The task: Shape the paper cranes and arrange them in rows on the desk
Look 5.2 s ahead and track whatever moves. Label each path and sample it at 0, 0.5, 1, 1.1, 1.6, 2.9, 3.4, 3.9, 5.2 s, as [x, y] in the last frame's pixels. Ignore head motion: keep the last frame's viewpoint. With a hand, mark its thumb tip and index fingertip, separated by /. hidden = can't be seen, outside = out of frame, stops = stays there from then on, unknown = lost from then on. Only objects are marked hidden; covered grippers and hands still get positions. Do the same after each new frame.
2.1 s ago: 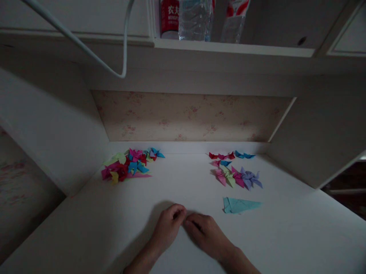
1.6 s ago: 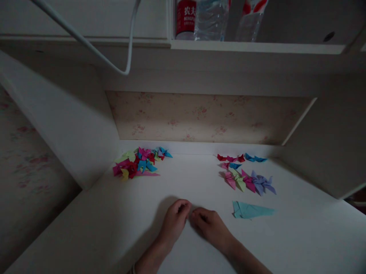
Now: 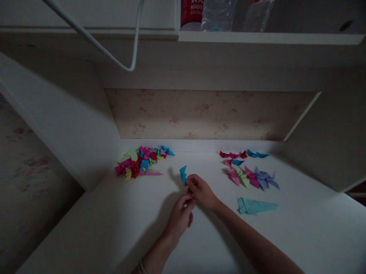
blue origami boat: [184, 175] [198, 205] [199, 201] [199, 200] [197, 197] [197, 198] [197, 197] [198, 197] [258, 161]
left hand: [194, 200]/[195, 203] [191, 196]/[191, 196] [193, 198]/[191, 200] [193, 198]/[192, 200] [191, 198]/[191, 199] [192, 198]/[190, 199] [192, 199]/[191, 199] [193, 199]/[191, 200] [195, 200]/[193, 204]
right hand: [188, 180]/[186, 182] [202, 200]/[197, 201] [205, 195]/[202, 190] [205, 195]/[202, 190] [202, 197]/[201, 204] [202, 196]/[200, 201] [203, 196]/[200, 190] [205, 195]/[201, 191] [267, 160]/[265, 162]

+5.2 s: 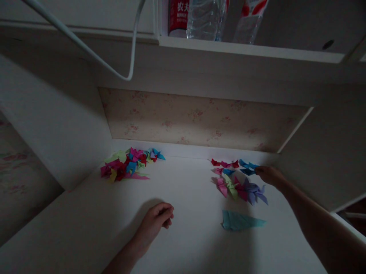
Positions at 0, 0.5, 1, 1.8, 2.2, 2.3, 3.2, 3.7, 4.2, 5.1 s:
blue origami boat: [248, 171] [243, 172] [239, 173] stops
blue origami crane: [158, 155] [158, 155] [158, 155] [158, 155] [158, 155] [158, 155] [158, 155] [158, 155] [162, 153] [169, 151]
left hand: [175, 208]/[174, 213] [174, 206]/[173, 211] [174, 207]/[174, 211] [172, 214]/[175, 217] [175, 218]/[176, 220] [174, 218]/[177, 220] [175, 218]/[177, 220] [173, 212]/[175, 213] unknown

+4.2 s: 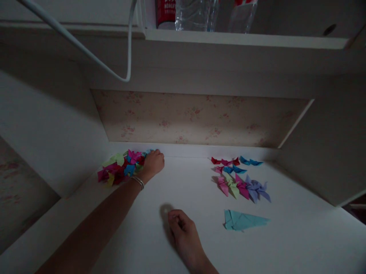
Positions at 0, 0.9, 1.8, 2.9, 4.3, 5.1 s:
blue origami crane: [160, 154] [167, 152] [170, 215] [173, 219] stops
right hand: [169, 215]/[166, 220] [169, 218]/[164, 221] [181, 211]/[176, 200] [178, 214]/[173, 217] stops

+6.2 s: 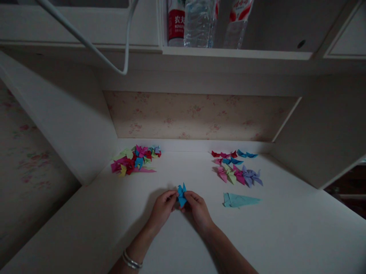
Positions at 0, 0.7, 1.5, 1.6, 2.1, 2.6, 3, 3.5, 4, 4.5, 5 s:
blue origami crane: [181, 196] [182, 195] [183, 195] [183, 195] [182, 195] [183, 195] [182, 195] [182, 194] [195, 174] [213, 171] [219, 171]
left hand: [179, 193]/[181, 196] [179, 193]/[181, 196] [180, 194]/[181, 196] [180, 194]/[181, 196] [180, 194]/[181, 197] [179, 194]/[181, 197] [180, 194]/[182, 197] [180, 193]/[181, 196] [192, 174]/[193, 177] [211, 170]/[211, 174] [216, 171]/[217, 175]
right hand: [185, 192]/[181, 197] [185, 192]/[181, 197] [186, 192]/[182, 197] [186, 192]/[182, 196] [185, 192]/[182, 196] [185, 191]/[182, 197] [185, 191]/[181, 196] [188, 190]/[185, 190] [187, 207]/[184, 215] [185, 218]/[181, 223] [180, 220]/[178, 224]

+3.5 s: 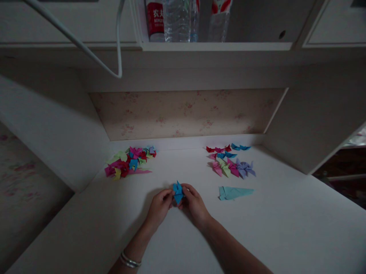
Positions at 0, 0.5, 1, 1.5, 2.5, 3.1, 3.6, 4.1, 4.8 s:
blue origami crane: [178, 193] [190, 172] [208, 166] [214, 167] stops
left hand: [176, 192]/[177, 194] [187, 171]/[188, 175] [206, 166]/[207, 169] [211, 166]/[212, 170] [213, 166]/[214, 169] [202, 168]/[204, 169] [188, 198]/[192, 201] [186, 200]/[191, 206] [187, 200]/[190, 209]
right hand: [183, 187]/[180, 188] [183, 204]/[181, 213] [182, 216]/[178, 220] [177, 218]/[176, 222] [181, 217]/[182, 222] [181, 216]/[179, 222] [183, 208]/[181, 215] stops

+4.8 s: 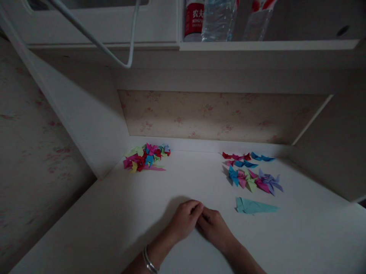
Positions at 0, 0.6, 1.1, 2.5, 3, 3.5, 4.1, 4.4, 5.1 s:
yellow origami boat: [134, 166] [134, 166] [134, 166] [134, 166] [134, 166] [131, 166] [123, 167] [167, 171] [196, 196]
left hand: [203, 205]/[205, 214] [203, 204]/[205, 214] [202, 204]/[205, 214] [184, 190]/[186, 192] [188, 192]/[190, 196] [189, 192]/[191, 197] [192, 192]/[192, 196] [175, 181]/[179, 183] [192, 195]/[193, 194]
right hand: [197, 214]/[192, 218] [197, 214]/[192, 218] [196, 214]/[191, 218] [155, 186]/[152, 190] [129, 184]/[127, 172] [133, 174]/[133, 170] [125, 172]/[128, 173] [169, 179]/[169, 174] [203, 198]/[201, 190]

